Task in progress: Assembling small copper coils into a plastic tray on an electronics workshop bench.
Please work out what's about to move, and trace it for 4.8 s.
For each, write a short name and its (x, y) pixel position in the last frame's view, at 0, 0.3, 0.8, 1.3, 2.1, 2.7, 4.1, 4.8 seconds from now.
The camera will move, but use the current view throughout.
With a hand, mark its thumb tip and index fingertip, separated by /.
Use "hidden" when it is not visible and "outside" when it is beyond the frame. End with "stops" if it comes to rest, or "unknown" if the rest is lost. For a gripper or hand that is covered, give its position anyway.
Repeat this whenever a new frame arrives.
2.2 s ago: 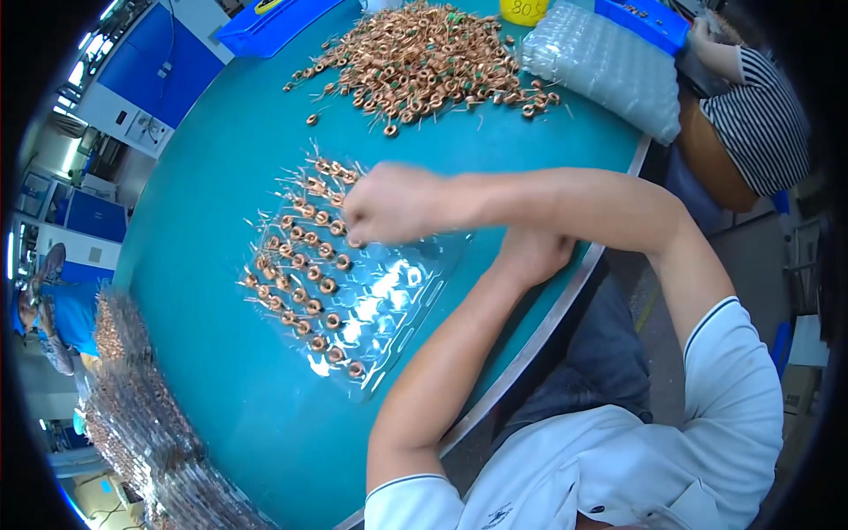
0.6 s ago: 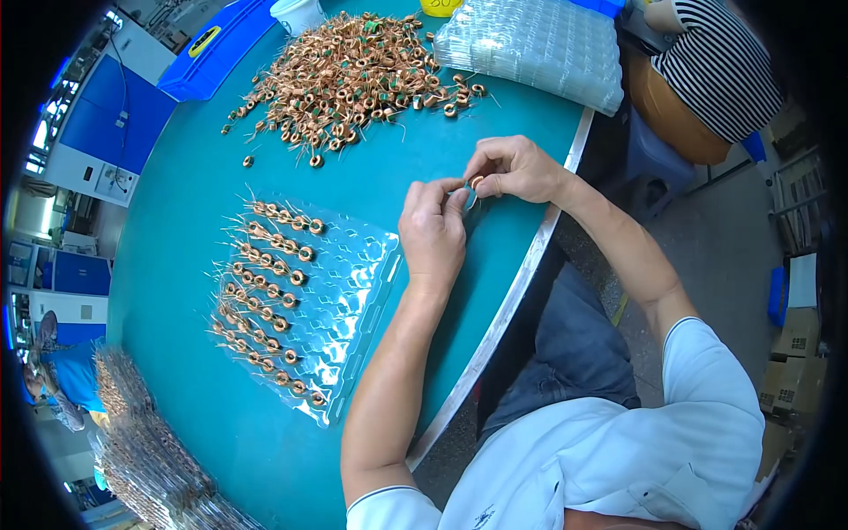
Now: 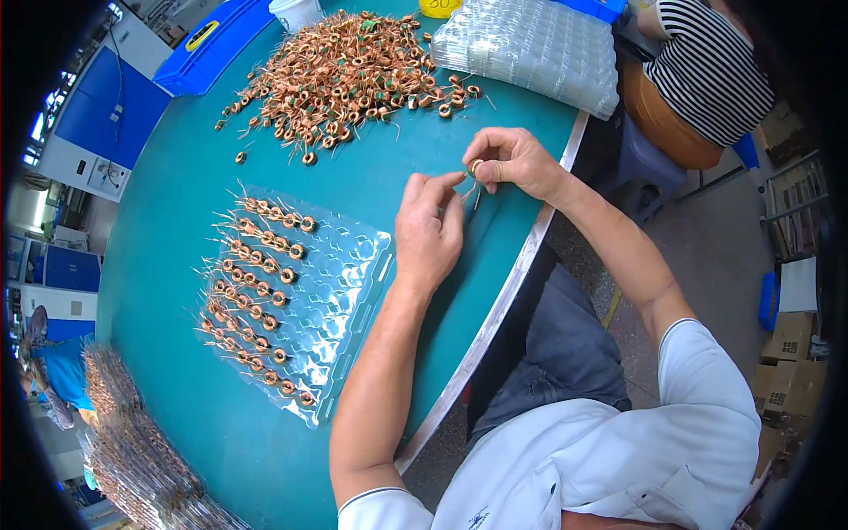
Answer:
copper wire ring coil: (476, 167) (474, 169) (476, 179) (480, 178) (477, 171) (474, 186) (462, 197) (446, 162)
left hand: (461, 200)/(463, 181) (483, 201)/(457, 176) (462, 197)/(456, 182) (463, 200)/(460, 184) (464, 185)/(459, 172) (449, 185)/(445, 186) (476, 197)/(473, 186) (459, 174)/(457, 167)
right hand: (473, 173)/(469, 164) (470, 174)/(464, 162) (474, 183)/(469, 172) (478, 184)/(476, 173) (479, 182)/(472, 167) (475, 194)/(473, 180) (480, 175)/(480, 179) (446, 134)/(444, 143)

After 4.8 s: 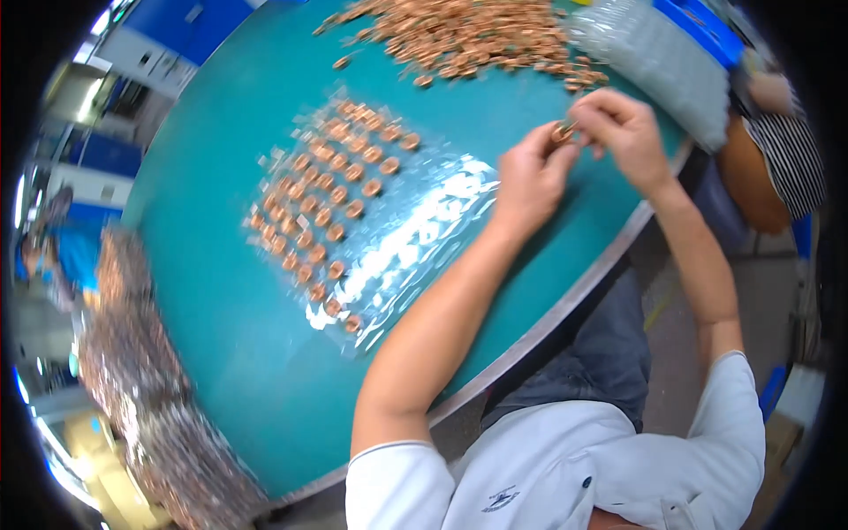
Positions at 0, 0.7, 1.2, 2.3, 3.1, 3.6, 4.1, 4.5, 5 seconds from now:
copper wire ring coil: (562, 134) (347, 258) (361, 252) stops
copper wire ring coil: hidden hidden hidden (549, 135) (594, 153) (589, 168) (597, 157) (612, 147) (606, 160)
left hand: (573, 149)/(570, 143) (592, 198)/(592, 169) (594, 176)/(595, 166) (555, 137)/(540, 107) (575, 147)/(573, 157) (587, 150)/(578, 145) (568, 145)/(568, 156) (594, 162)/(586, 119) (588, 158)/(588, 149)
right hand: (578, 108)/(571, 115) (331, 246)/(336, 241) (511, 63)/(511, 49) (564, 144)/(553, 122) (585, 163)/(587, 148) (585, 178)/(589, 165) (589, 169)/(593, 155) (621, 133)/(598, 141) (599, 172)/(594, 162)

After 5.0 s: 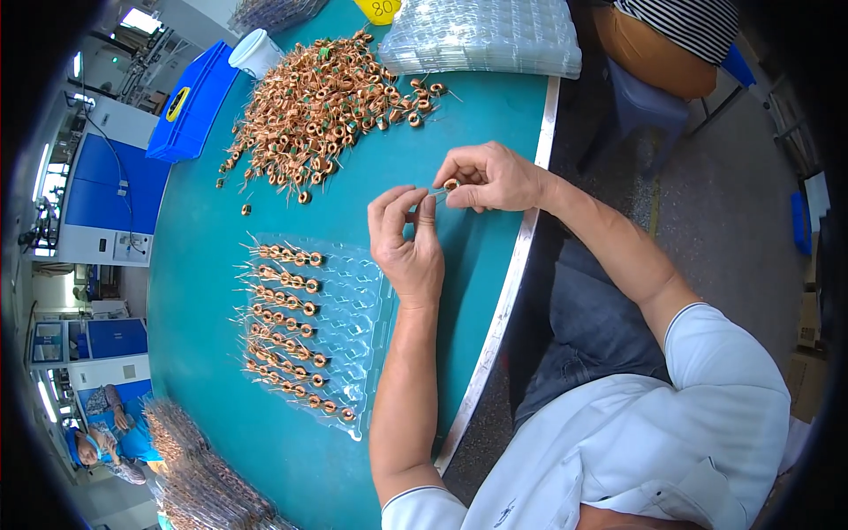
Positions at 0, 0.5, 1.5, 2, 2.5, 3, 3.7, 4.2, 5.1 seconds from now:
copper wire ring coil: (450, 184) (451, 182) (429, 204) (431, 206) (410, 199) (311, 328) (318, 339) stops
copper wire ring coil: hidden hidden hidden hidden hidden hidden (310, 181) (423, 166) (410, 192)
copper wire ring coil: hidden hidden hidden hidden hidden hidden hidden (393, 130) (434, 131)
left hand: (431, 197)/(423, 191) (417, 189)/(408, 186) (439, 207)/(434, 192) (437, 211)/(440, 204) (421, 201)/(423, 192) (469, 202)/(457, 188) (442, 195)/(442, 189) (424, 198)/(411, 182) (410, 195)/(399, 190)
right hand: (448, 202)/(444, 192) (446, 201)/(447, 179) (419, 190)/(410, 177) (420, 182)/(422, 181) (411, 188)/(416, 192) (303, 324)/(312, 319) (336, 173)/(319, 166) (390, 116)/(387, 116) (410, 173)/(400, 167)

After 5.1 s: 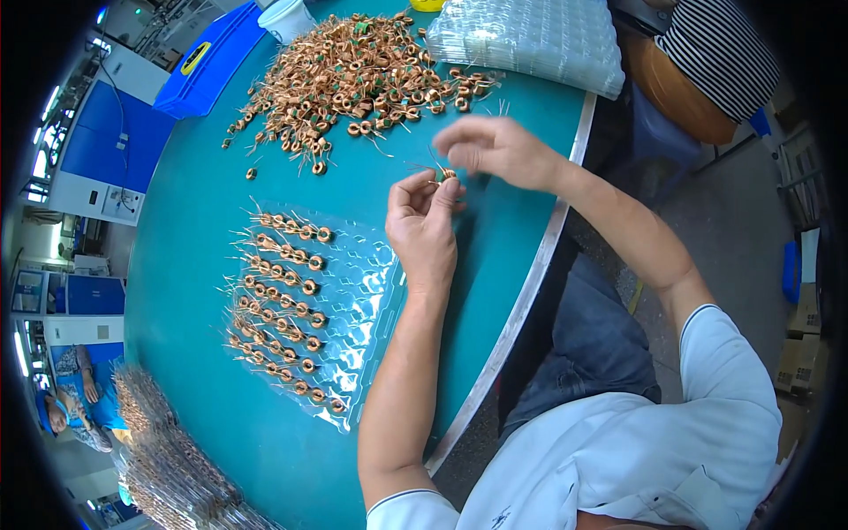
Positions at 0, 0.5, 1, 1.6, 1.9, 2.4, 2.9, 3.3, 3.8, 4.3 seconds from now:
copper wire ring coil: (448, 176) (465, 168) (471, 163) (467, 175) (482, 163) (475, 169) (471, 175) (476, 170) (468, 187) (468, 175)
copper wire ring coil: (478, 120) (505, 127) stops
left hand: (448, 179)/(435, 172) (448, 182)/(457, 188) (447, 182)/(453, 187) (443, 184)/(448, 188) (441, 177)/(419, 155) (455, 181)/(453, 181) (449, 178)/(447, 181) (458, 186)/(451, 178) (443, 183)/(437, 188) (443, 186)/(425, 169)
right hand: (451, 156)/(439, 149) (464, 175)/(461, 160) (468, 170)/(464, 156) (463, 187)/(468, 172) (478, 146)/(472, 155) (468, 148)/(464, 168) (465, 190)/(458, 175) (471, 185)/(467, 171) (468, 209)/(464, 190) (456, 187)/(460, 163)

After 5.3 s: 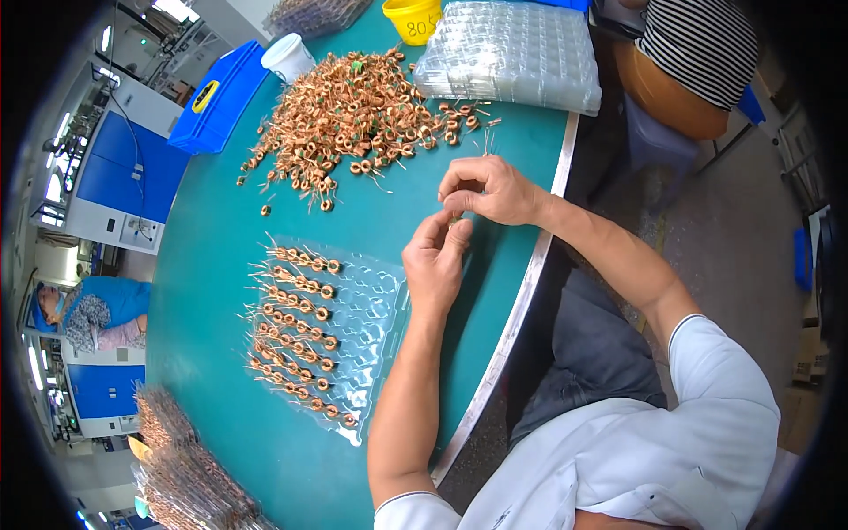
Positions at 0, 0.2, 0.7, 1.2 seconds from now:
copper wire ring coil: (454, 216) (460, 215) (437, 213) (442, 203)
left hand: (467, 221)/(458, 209) (470, 226)/(464, 214) (450, 220)/(442, 212) (451, 201)/(451, 202)
right hand: (447, 201)/(445, 198) (455, 202)/(460, 200) (475, 150)/(473, 156) (445, 199)/(446, 198)

